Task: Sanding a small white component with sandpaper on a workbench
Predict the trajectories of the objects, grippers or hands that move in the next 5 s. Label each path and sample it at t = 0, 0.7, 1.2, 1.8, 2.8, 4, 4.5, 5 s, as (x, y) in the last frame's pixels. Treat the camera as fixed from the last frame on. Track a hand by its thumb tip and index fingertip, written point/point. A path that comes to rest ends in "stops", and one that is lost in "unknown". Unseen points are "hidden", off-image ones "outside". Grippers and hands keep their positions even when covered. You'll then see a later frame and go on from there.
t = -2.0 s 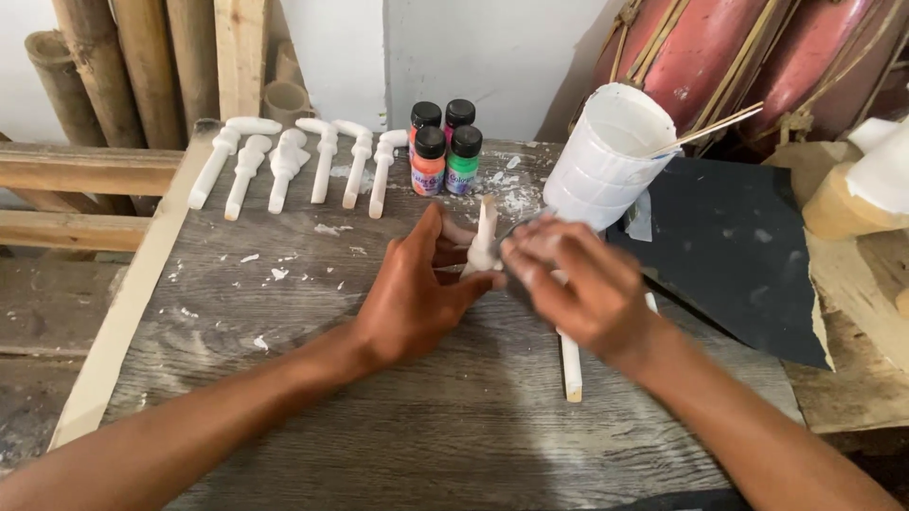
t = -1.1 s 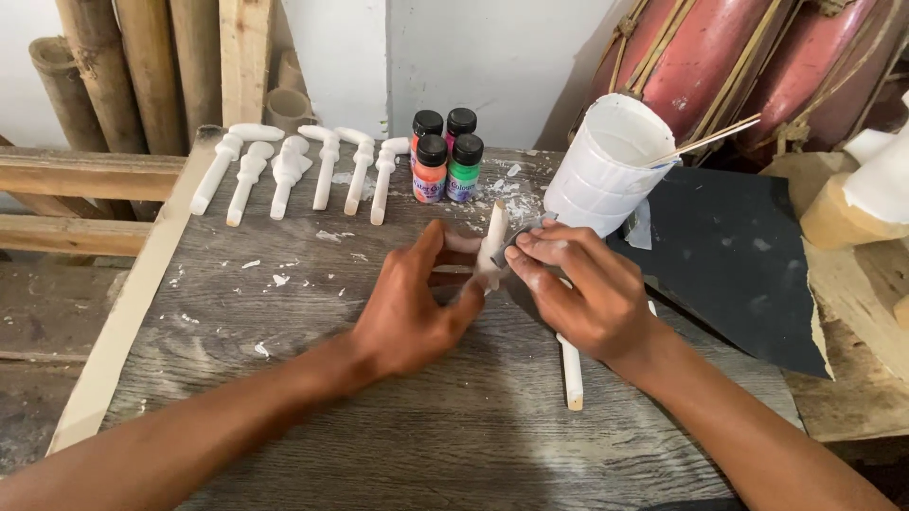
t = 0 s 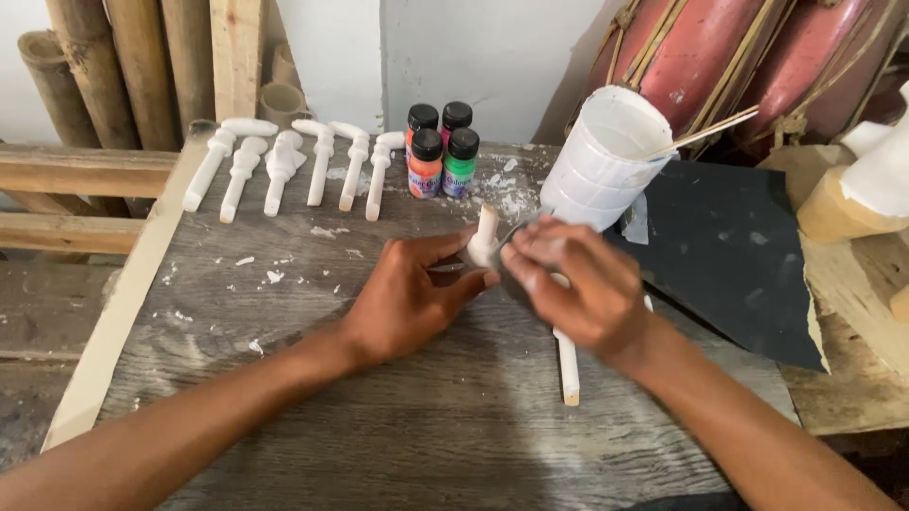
small folded gray sandpaper: (510, 243) (505, 248) (502, 249) (515, 234) (502, 259) (511, 249) (499, 258) (518, 248)
right hand: (507, 254)/(516, 266) (499, 255)/(502, 266) (499, 255)/(497, 267) (516, 238)/(520, 250) (498, 274)/(497, 280) (514, 248)/(506, 265) (492, 263)/(502, 278) (534, 231)/(534, 249)

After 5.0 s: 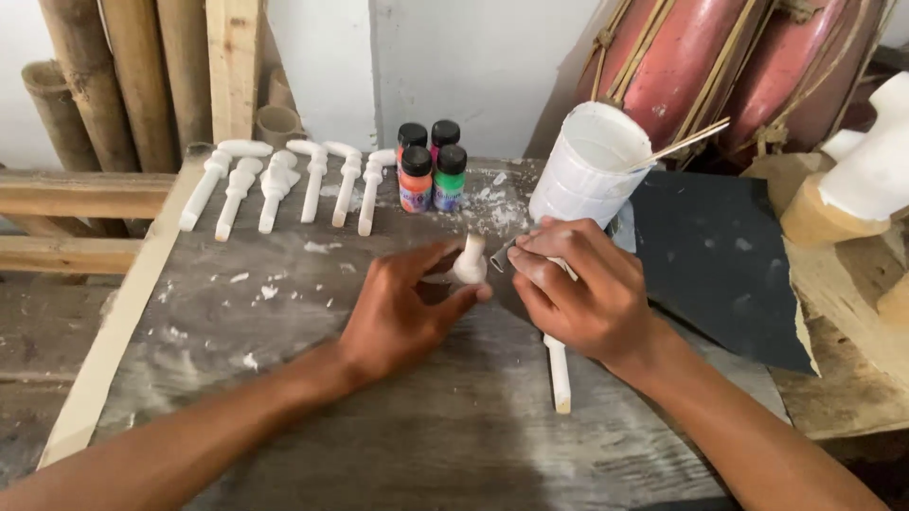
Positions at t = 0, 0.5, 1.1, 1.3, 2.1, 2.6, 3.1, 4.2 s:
small folded gray sandpaper: (501, 257) (491, 266) (490, 259) (488, 262) (487, 266) (493, 264) (482, 277) (486, 270)
right hand: (516, 240)/(517, 258) (493, 262)/(497, 281) (496, 260)/(496, 275) (493, 260)/(493, 274) (484, 257)/(490, 282) (488, 263)/(496, 284) (474, 277)/(492, 295) (485, 256)/(499, 277)

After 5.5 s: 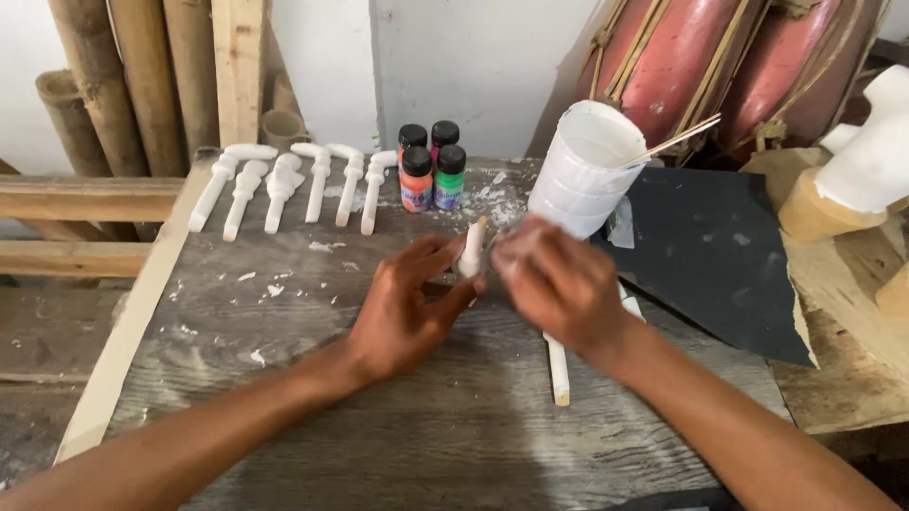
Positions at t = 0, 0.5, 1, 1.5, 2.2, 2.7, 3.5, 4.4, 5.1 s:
small white carved wooden piece: (472, 254) (469, 248) (469, 251) (471, 254) (469, 260) (472, 260) (440, 269) (457, 263) (466, 250)
small folded gray sandpaper: (498, 246) (499, 245) (482, 260) (487, 260) (491, 253) (523, 232) (500, 231) (533, 277) (552, 223)
left hand: (482, 282)/(482, 237) (483, 279)/(470, 234) (477, 283)/(480, 240) (479, 282)/(475, 240) (476, 282)/(476, 245) (487, 286)/(480, 248) (436, 255)/(468, 275) (465, 270)/(463, 263) (480, 275)/(474, 235)
right hand: (505, 236)/(508, 263) (513, 229)/(517, 247) (487, 251)/(493, 266) (484, 257)/(495, 284) (468, 271)/(483, 290) (517, 221)/(528, 243) (521, 231)/(507, 232) (488, 257)/(495, 241) (549, 231)/(530, 226)

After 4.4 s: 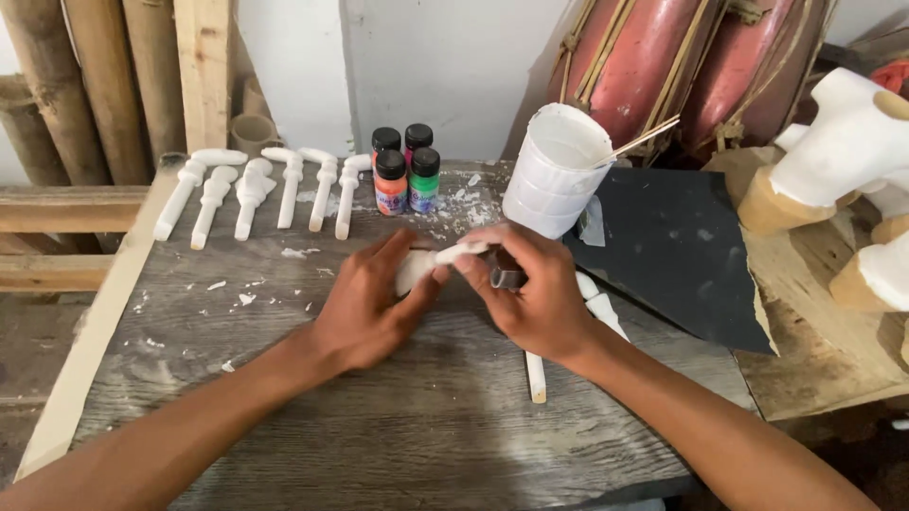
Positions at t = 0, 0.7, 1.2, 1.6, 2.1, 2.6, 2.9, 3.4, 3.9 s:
small white carved wooden piece: (429, 264) (439, 251) stops
small folded gray sandpaper: (504, 275) (521, 223) (447, 256) (452, 263) (448, 262) (445, 268) (453, 263) (441, 273) (451, 258)
left hand: (437, 271)/(436, 264) (453, 275)/(446, 236) (457, 281)/(442, 244) (450, 280)/(436, 246) (448, 281)/(442, 247) (441, 276)/(433, 255) (449, 277)/(434, 257) stops
right hand: (459, 257)/(466, 241) (518, 230)/(500, 225) (462, 254)/(451, 255) (451, 263)/(446, 275) (463, 244)/(458, 257) (462, 255)/(454, 265) (463, 255)/(466, 262) (439, 267)/(439, 270) (459, 250)/(465, 247)

